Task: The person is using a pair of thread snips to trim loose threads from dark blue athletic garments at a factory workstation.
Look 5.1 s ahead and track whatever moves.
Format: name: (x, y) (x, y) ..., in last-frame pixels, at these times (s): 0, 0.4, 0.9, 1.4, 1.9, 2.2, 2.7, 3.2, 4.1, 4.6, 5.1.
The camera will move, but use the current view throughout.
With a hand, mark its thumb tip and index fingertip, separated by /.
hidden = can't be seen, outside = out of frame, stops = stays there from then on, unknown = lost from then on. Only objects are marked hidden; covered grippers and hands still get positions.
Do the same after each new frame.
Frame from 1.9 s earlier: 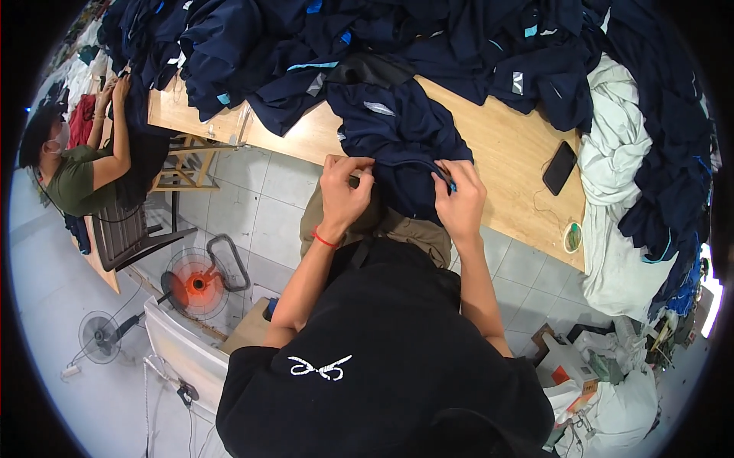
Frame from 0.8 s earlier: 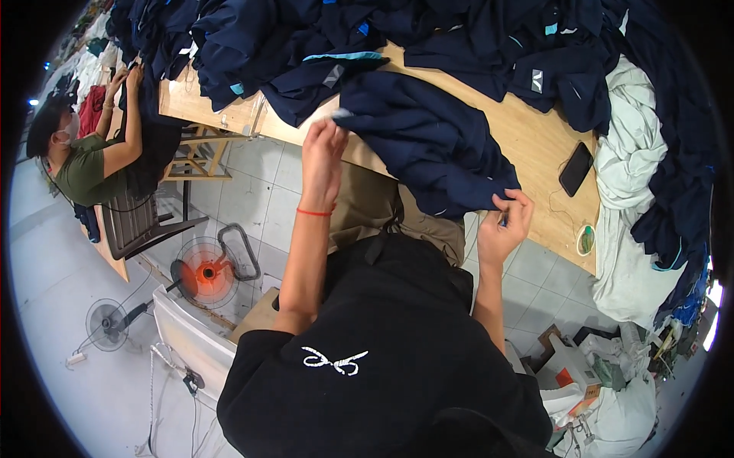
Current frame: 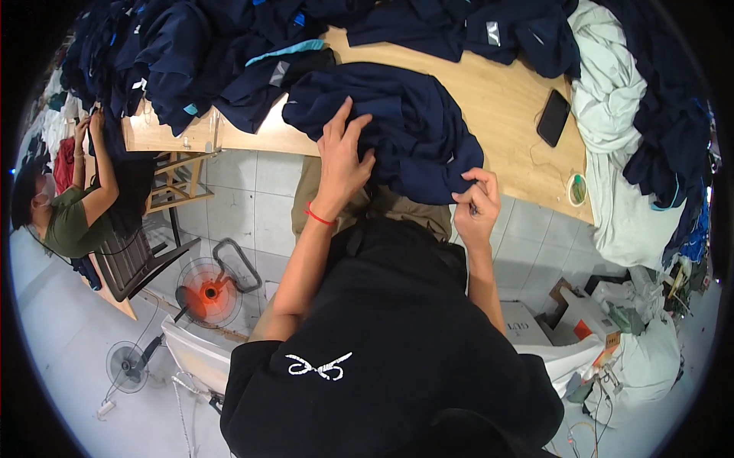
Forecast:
blue thread snips: (473, 207) (480, 202) (465, 162) (500, 162) (497, 149) hidden hidden hidden (565, 149) (672, 294) hidden
navy shorts with gray stripe: (390, 126) (391, 126) (419, 123) (441, 140) (460, 151) (447, 160) (520, 191) (436, 115) (454, 129) (623, 297) hidden
left hand: (367, 152)/(369, 120) (319, 137)/(297, 114) (358, 118)/(354, 131) (343, 127)/(336, 126) (388, 161)/(382, 141) (388, 148)/(376, 133) (418, 173)/(423, 145) (317, 98)/(311, 87) (241, 96)/(248, 71) (180, 227)/(187, 205) (417, 65)/(429, 39)
right hand: (461, 195)/(464, 201) (468, 191)/(465, 187) (449, 158)/(461, 162) (479, 156)/(487, 153) (480, 157)/(494, 153) (465, 155)/(455, 138) (557, 158)/(576, 117) (527, 151)/(536, 126) (553, 143)/(565, 114) (645, 252)/(666, 242) unknown

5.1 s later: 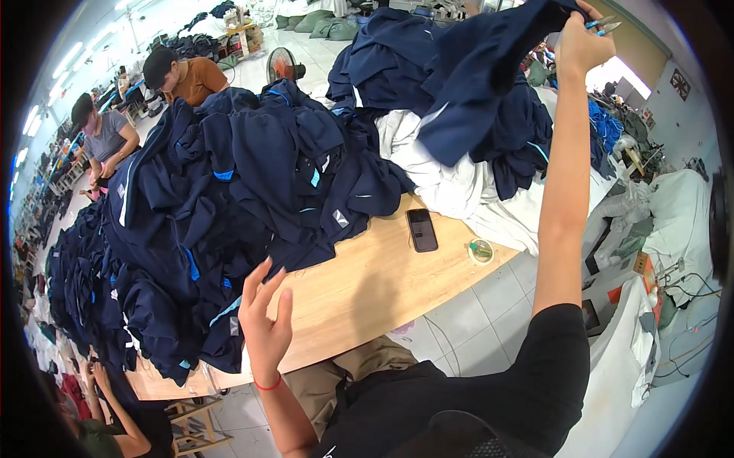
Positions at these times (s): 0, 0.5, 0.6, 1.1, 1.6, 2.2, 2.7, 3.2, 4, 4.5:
blue thread snips: (601, 25) (453, 187) (419, 222) (358, 244) (385, 278) hidden hidden hidden hidden (415, 286)
navy shorts with gray stripe: (487, 80) (438, 122) (438, 122) (438, 122) (438, 122) (438, 122) (409, 218) (403, 266) (495, 85) hidden
navy shorts with turquoise stripe: (224, 337) (224, 337) (224, 337) (224, 337) (224, 337) (224, 337) (224, 337) (224, 337) (224, 337) (227, 320)
left hand: (288, 293)/(284, 276) (298, 370)/(274, 351) (311, 364)/(277, 344) (325, 377)/(288, 344) (321, 358)/(288, 339) (251, 332)/(226, 326) (249, 330)/(227, 323) (249, 330)/(228, 323) (251, 328)/(229, 321) (232, 328)/(223, 326)
right hand: (576, 16)/(577, 8) (452, 180)/(455, 182) (411, 215)/(412, 217) (339, 243)/(338, 244) (370, 279)/(367, 282) (430, 243)/(449, 230) (450, 193)/(457, 188) (494, 178)/(490, 171) (486, 141)/(487, 141) (401, 282)/(401, 286)

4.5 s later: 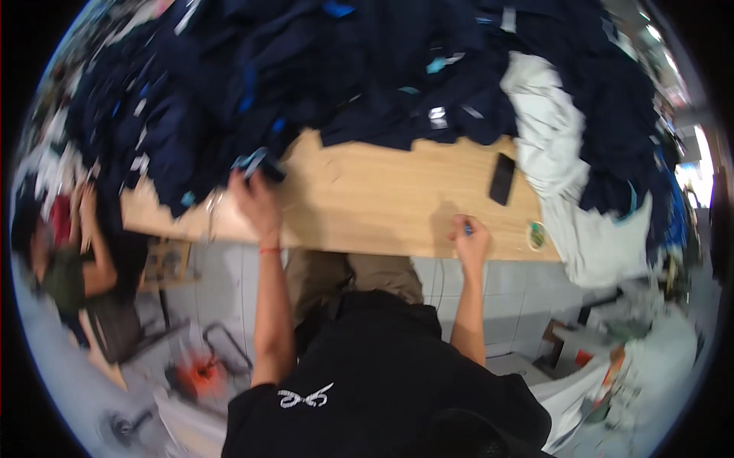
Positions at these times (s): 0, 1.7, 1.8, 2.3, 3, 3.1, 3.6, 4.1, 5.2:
blue thread snips: (467, 227) (386, 195) (405, 194) (390, 180) (521, 209) (473, 221) (447, 231) (455, 231) (418, 228)
navy shorts with turquoise stripe: (257, 167) (359, 205) (363, 206) (361, 202) (354, 185) (356, 190) (357, 197) (365, 195) (337, 205)
left hand: (259, 177)/(249, 171) (360, 256)/(349, 246) (350, 251)/(339, 245) (336, 251)/(348, 231) (238, 199)/(231, 195) (262, 218)/(257, 207) (309, 243)/(297, 224) (350, 241)/(351, 233) (312, 233)/(318, 211)
right hand: (457, 215)/(453, 218) (377, 195)/(384, 186) (394, 192)/(402, 187) (389, 182)/(389, 169) (493, 193)/(507, 178) (457, 215)/(466, 198) (433, 224)/(442, 217) (437, 223)/(444, 219) (405, 228)/(402, 209)

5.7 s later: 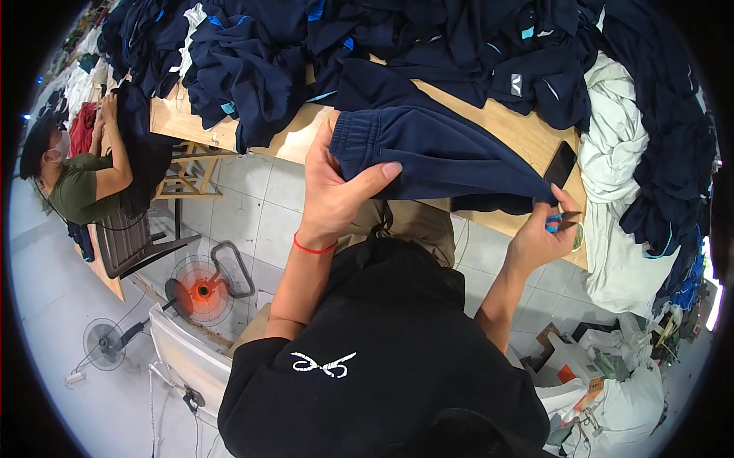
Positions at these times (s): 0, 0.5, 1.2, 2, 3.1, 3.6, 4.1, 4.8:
blue thread snips: (557, 221) (535, 237) (496, 226) (478, 218) (471, 215) (475, 207) (471, 210) (470, 216)
navy shorts with turquoise stripe: (424, 149) (421, 146) (415, 139) (406, 135) (403, 133) (409, 136) stops
left hand: (397, 167)/(374, 121) (359, 161)/(339, 118) (437, 202)/(396, 182) (430, 202)/(403, 192) (431, 205)/(397, 189) (423, 202)/(388, 184) (431, 206)/(396, 186) (432, 211)/(397, 193)
right hand: (539, 197)/(550, 190) (525, 213)/(528, 215) (449, 202)/(471, 197) (451, 198)/(461, 193) (437, 193)/(457, 190) (463, 207)/(472, 193) (439, 206)/(460, 193) (440, 210)/(461, 199)

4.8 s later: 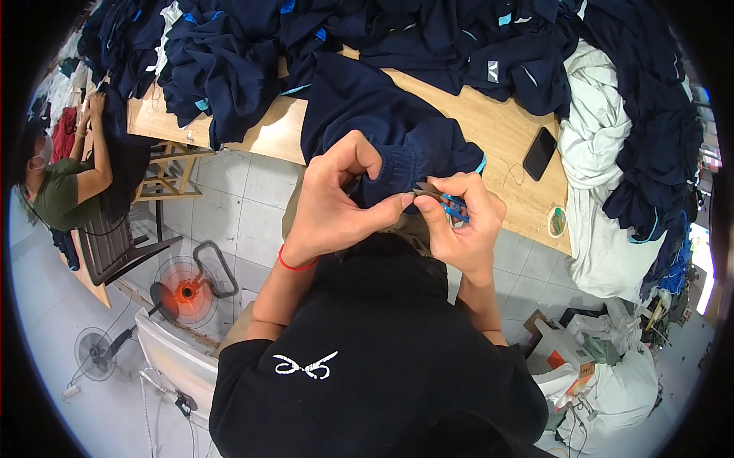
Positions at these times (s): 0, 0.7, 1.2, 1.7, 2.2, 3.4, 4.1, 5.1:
blue thread snips: (445, 202) (471, 193) (479, 190) (466, 173) (439, 176) (479, 190) (500, 169) (459, 200)
navy shorts with turquoise stripe: (381, 124) (366, 121) (379, 117) (365, 116) (353, 117) (375, 119) (336, 126) (351, 121)
left hand: (405, 197)/(368, 180) (281, 85)/(264, 65) (362, 169)/(369, 163) (413, 185)/(413, 158) (332, 151)/(344, 141) (287, 126)/(300, 121) (234, 139)/(237, 148) (306, 185)/(318, 177)
right hand: (413, 195)/(435, 185) (539, 167)/(539, 162) (472, 179)/(473, 180) (439, 166)/(448, 171) (417, 170)/(418, 164) (484, 163)/(485, 171) (489, 160)/(482, 161) (462, 171)/(458, 170)

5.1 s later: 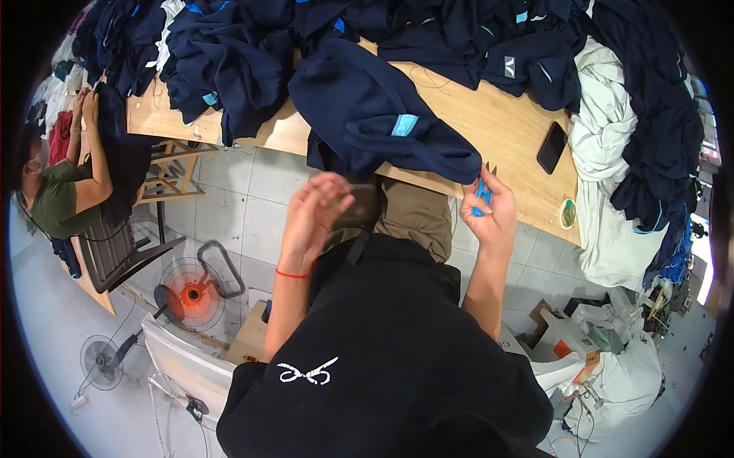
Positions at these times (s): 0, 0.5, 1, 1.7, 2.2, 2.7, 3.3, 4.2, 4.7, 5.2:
blue thread snips: (483, 195) (495, 215) (456, 192) (444, 195) (467, 178) (454, 169) (486, 131) (455, 195) (456, 194) (465, 196)
left hand: (329, 182)/(341, 172) (391, 141)/(401, 144) (402, 170)/(400, 154) (410, 185)/(408, 171) (387, 195)/(387, 189) (403, 146)/(399, 131) (417, 153)/(431, 155) (413, 159)/(419, 146) (418, 166)/(422, 154) (416, 163)/(420, 152)
right hand: (484, 165)/(481, 165) (499, 188)/(489, 183) (442, 188)/(451, 174) (419, 191)/(440, 186) (465, 164)/(461, 164) (439, 165)/(445, 162) (471, 119)/(465, 107) (435, 183)/(448, 184) (432, 186)/(448, 185) (441, 180)/(453, 180)

